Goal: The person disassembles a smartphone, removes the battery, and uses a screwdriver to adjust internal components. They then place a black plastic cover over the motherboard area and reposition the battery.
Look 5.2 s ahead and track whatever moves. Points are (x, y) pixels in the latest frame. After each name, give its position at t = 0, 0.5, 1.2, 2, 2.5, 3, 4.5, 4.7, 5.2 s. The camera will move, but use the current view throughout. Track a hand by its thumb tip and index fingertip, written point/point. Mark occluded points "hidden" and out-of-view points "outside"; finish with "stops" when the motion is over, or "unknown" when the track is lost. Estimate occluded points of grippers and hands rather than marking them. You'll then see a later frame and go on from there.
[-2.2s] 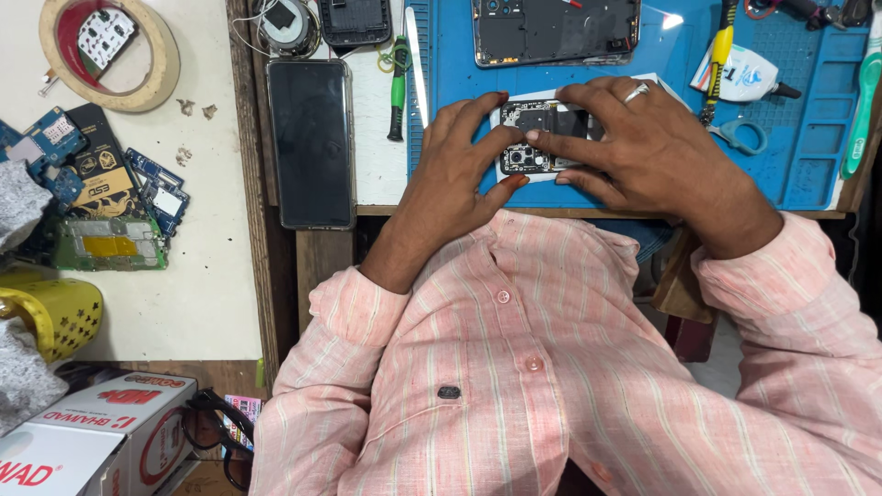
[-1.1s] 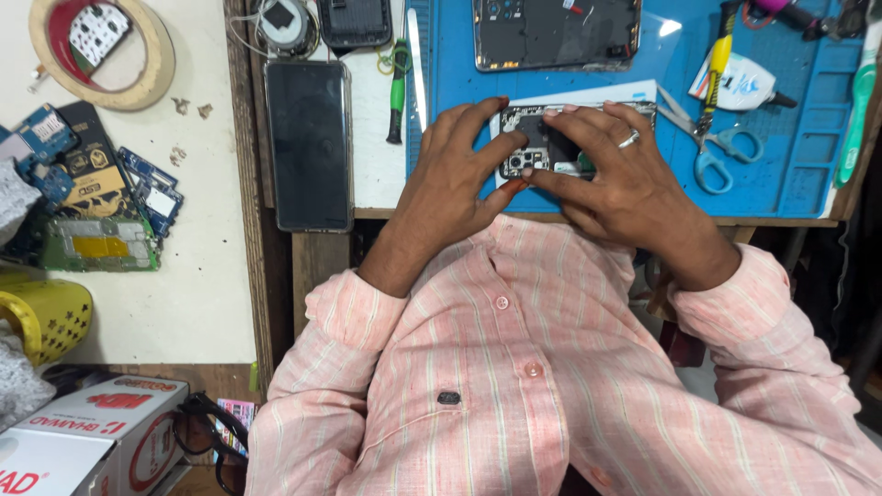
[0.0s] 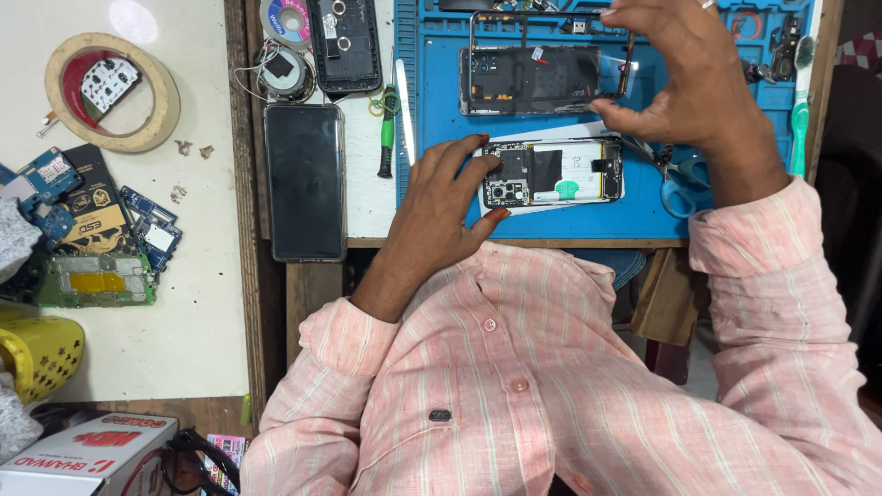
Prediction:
thin dark phone mid-frame: (549, 62) (565, 78) (558, 109) (574, 165) (561, 169) stops
left hand: (505, 219)/(495, 162) (507, 208)/(488, 150) (480, 141)/(491, 120) (492, 159)/(512, 140) (466, 174)/(514, 143) (511, 197)/(505, 131) (518, 220)/(494, 135) (515, 221)/(491, 134) (509, 223)/(489, 136)
right hand: (599, 104)/(615, 25) (616, 133)/(634, 44) (616, 149)/(666, 67) (654, 196)/(630, 147) (597, 207)/(614, 140) (599, 212)/(612, 135) (605, 210)/(603, 134) stops

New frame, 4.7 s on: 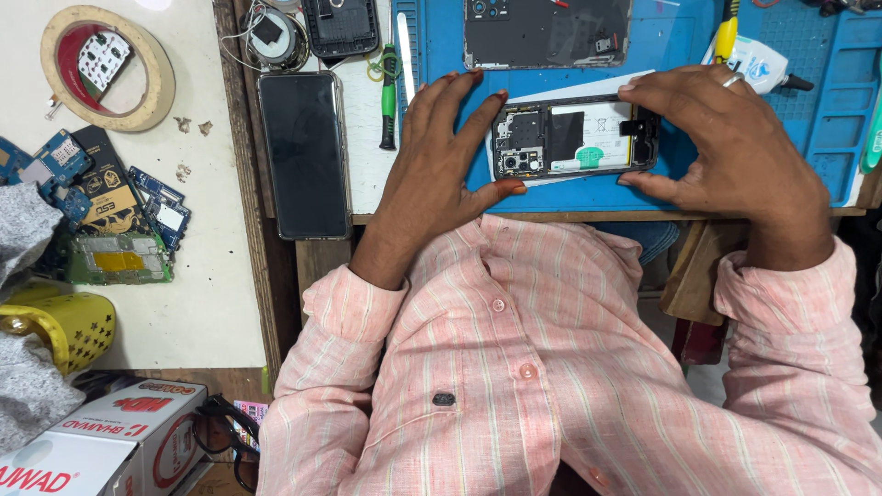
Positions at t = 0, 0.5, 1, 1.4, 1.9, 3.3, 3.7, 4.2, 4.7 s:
opened smartphone body with white battery: (573, 139) (575, 139) (577, 138) (577, 140) (575, 143) (562, 113) (570, 138) stops
thin dark phone mid-frame: (573, 139) (575, 138) (577, 137) (577, 138) (575, 143) (562, 113) (567, 138) stops
left hand: (527, 195)/(500, 97) (521, 197)/(498, 100) (520, 196)/(498, 100) (525, 198)/(500, 99) (520, 197)/(497, 99) (582, 139)/(596, 77) (595, 167)/(588, 69) (589, 175)/(582, 57) (563, 138)/(602, 97)
right hand: (628, 180)/(628, 93) (629, 180)/(631, 96) (632, 179)/(634, 94) (631, 184)/(632, 93) (623, 177)/(630, 102) (577, 247)/(610, 77) (563, 248)/(549, 62) (558, 251)/(545, 69) (560, 245)/(552, 60)

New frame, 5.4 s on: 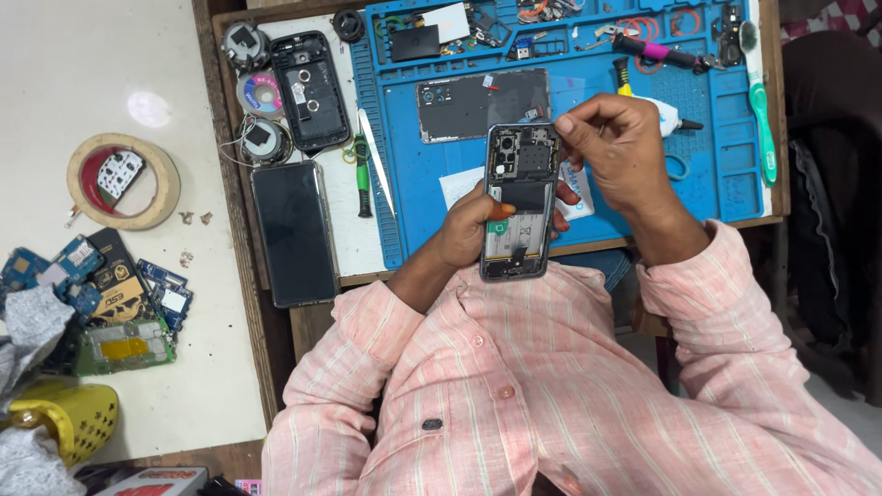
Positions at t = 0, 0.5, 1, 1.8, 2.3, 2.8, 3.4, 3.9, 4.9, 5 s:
opened smartphone body with white battery: (520, 201) (516, 199) (490, 175) (448, 148) (443, 145) (443, 131) (443, 128) (483, 140) (504, 153) (499, 154)
thin dark phone mid-frame: (520, 201) (516, 199) (490, 175) (448, 148) (443, 145) (443, 131) (443, 128) (483, 140) (504, 153) (499, 154)
left hand: (508, 207)/(556, 165) (504, 203)/(555, 155) (480, 184)/(506, 121) (442, 167)/(447, 86) (438, 164)/(435, 84) (440, 153)/(430, 73) (442, 153)/(433, 70) (480, 166)/(499, 82) (496, 178)/(541, 108) (492, 177)/(539, 113)
right hand: (560, 122)/(560, 130) (553, 122)/(552, 124) (537, 132)/(546, 132) (536, 170)/(531, 203) (536, 166)/(527, 193) (512, 198)/(500, 222) (511, 200)/(506, 217) (553, 157)/(546, 160) stops

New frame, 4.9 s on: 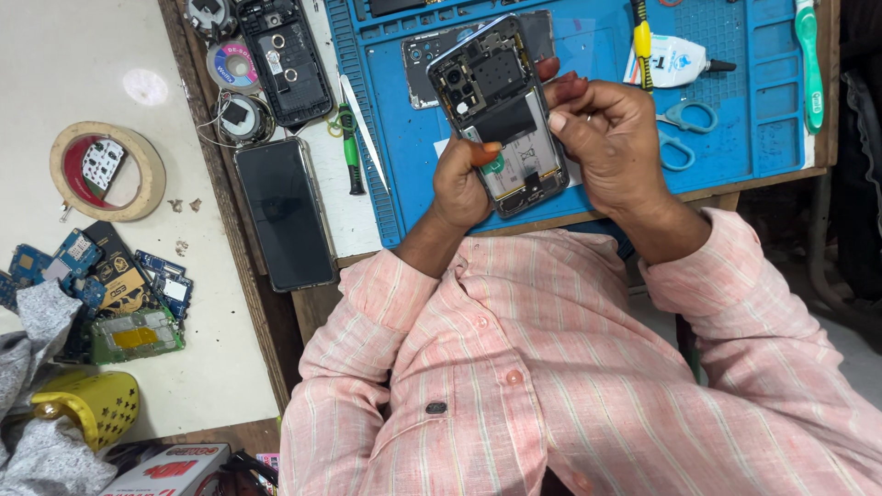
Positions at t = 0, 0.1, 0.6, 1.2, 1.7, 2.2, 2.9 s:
opened smartphone body with white battery: (499, 117) (494, 119) (475, 109) (468, 107) (472, 133) (455, 142) (477, 110)
thin dark phone mid-frame: (499, 117) (494, 119) (475, 109) (468, 107) (478, 132) (455, 142) (477, 110)
left hand: (490, 148)/(539, 62) (485, 147)/(537, 68) (465, 141)/(513, 60) (451, 133)/(493, 54) (470, 145)/(496, 106) (441, 152)/(476, 121) (455, 115)/(462, 66)
right hand: (556, 119)/(556, 117) (550, 121)/(553, 118) (542, 137)/(545, 133) (548, 142)/(544, 134) (504, 235)/(523, 192) (465, 280)/(487, 207) (521, 203)/(521, 150)

